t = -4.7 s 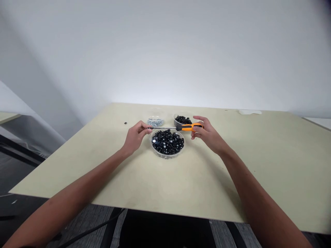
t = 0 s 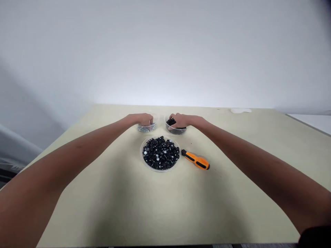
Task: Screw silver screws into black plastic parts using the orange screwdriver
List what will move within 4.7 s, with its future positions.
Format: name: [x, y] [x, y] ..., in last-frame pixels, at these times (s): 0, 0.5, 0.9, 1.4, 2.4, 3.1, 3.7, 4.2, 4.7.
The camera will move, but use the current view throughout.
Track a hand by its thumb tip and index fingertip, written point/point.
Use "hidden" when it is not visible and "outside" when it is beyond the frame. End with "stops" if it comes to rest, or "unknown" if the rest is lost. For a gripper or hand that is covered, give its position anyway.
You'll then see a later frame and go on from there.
small silver fastener: hidden hidden hidden [159, 116] [161, 136] [161, 137] [161, 136] [161, 136] hidden
small black threaded part: hidden hidden [170, 117] [165, 121] [164, 133] [163, 135] stops
left hand: [150, 129]/[152, 125] [150, 121]/[151, 123] [149, 121]/[150, 122] [157, 117]/[157, 118] [161, 137]/[160, 136] [161, 139]/[161, 137] [161, 138]/[160, 136] [161, 138]/[158, 136] [157, 142]/[164, 140]

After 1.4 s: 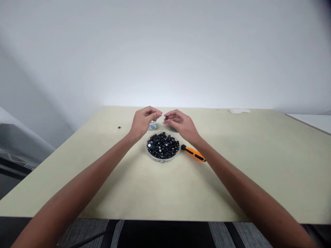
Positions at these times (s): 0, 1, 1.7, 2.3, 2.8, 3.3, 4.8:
small silver fastener: [161, 114] [163, 130] [163, 131] [163, 130] [163, 130] hidden hidden
small black threaded part: [167, 118] [165, 128] [165, 129] stops
left hand: [160, 114]/[160, 115] [163, 131]/[162, 130] [163, 132]/[163, 131] [163, 131]/[163, 131] [163, 132]/[160, 130] [160, 135]/[165, 133] [162, 132]/[162, 131]
right hand: [167, 121]/[165, 117] [166, 130]/[165, 126] [165, 130]/[166, 128] [166, 130]/[166, 130] [165, 132]/[165, 129] stops

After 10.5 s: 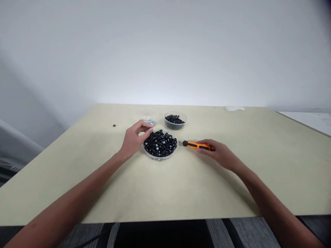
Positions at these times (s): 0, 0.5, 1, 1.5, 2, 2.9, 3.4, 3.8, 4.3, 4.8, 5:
orange and black screwdriver: [189, 145] [186, 122] [186, 129] [186, 129] [186, 128] [186, 128] [186, 129] [187, 130] [186, 130] [186, 130] [185, 127]
right hand: [199, 148]/[197, 144] [196, 121]/[196, 120] [195, 129]/[194, 128] [195, 129]/[194, 128] [195, 129]/[195, 128] [195, 129]/[194, 128] [197, 126]/[193, 127] [197, 128]/[195, 126] [197, 125]/[193, 125] [197, 126]/[191, 127] [195, 125]/[191, 123]

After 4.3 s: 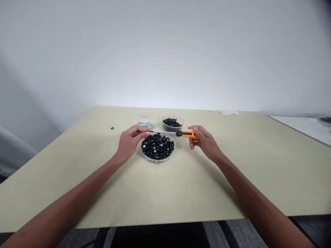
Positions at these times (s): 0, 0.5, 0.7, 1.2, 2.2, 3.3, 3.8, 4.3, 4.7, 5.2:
orange and black screwdriver: [183, 134] [182, 133] [181, 131] [175, 124] [177, 128] stops
small silver fastener: [148, 131] [149, 131] [148, 129] [142, 123] [144, 128] stops
small black threaded part: [151, 132] [151, 132] [149, 130] [144, 123] [145, 128] stops
left hand: [149, 132]/[148, 132] [149, 132]/[148, 131] [148, 130]/[147, 129] [143, 125]/[141, 124] [144, 130]/[142, 130] stops
right hand: [193, 129]/[189, 129] [193, 129]/[188, 131] [191, 128]/[188, 126] [186, 119]/[183, 121] [189, 123]/[186, 121] [187, 125]/[185, 121] [188, 124]/[184, 122] [188, 124]/[184, 123] [187, 124]/[184, 123] [186, 127]/[184, 123]

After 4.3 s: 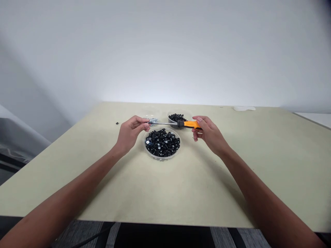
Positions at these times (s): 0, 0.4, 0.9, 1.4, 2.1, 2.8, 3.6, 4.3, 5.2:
orange and black screwdriver: [184, 124] [184, 123] [184, 123] [186, 124] [185, 123] [182, 123] [177, 123] [177, 125] [180, 125]
small silver fastener: [149, 123] [148, 123] [148, 122] [149, 124] [148, 123] [145, 120] [140, 122] [140, 125] [143, 127]
small black threaded part: [151, 123] [150, 123] [149, 122] [151, 124] [149, 123] [146, 120] [141, 122] [141, 125] [144, 127]
left hand: [148, 124]/[148, 123] [148, 124]/[147, 123] [147, 124]/[146, 124] [150, 125]/[149, 125] [148, 124]/[148, 124] [144, 121]/[144, 120] [141, 123]/[139, 123] [142, 126]/[140, 126] [144, 129]/[143, 130]
right hand: [196, 119]/[192, 119] [196, 120]/[192, 118] [194, 122]/[192, 119] [198, 119]/[193, 119] [197, 118]/[195, 117] [193, 121]/[193, 116] [191, 119]/[187, 118] [189, 124]/[188, 118] [194, 119]/[192, 117]

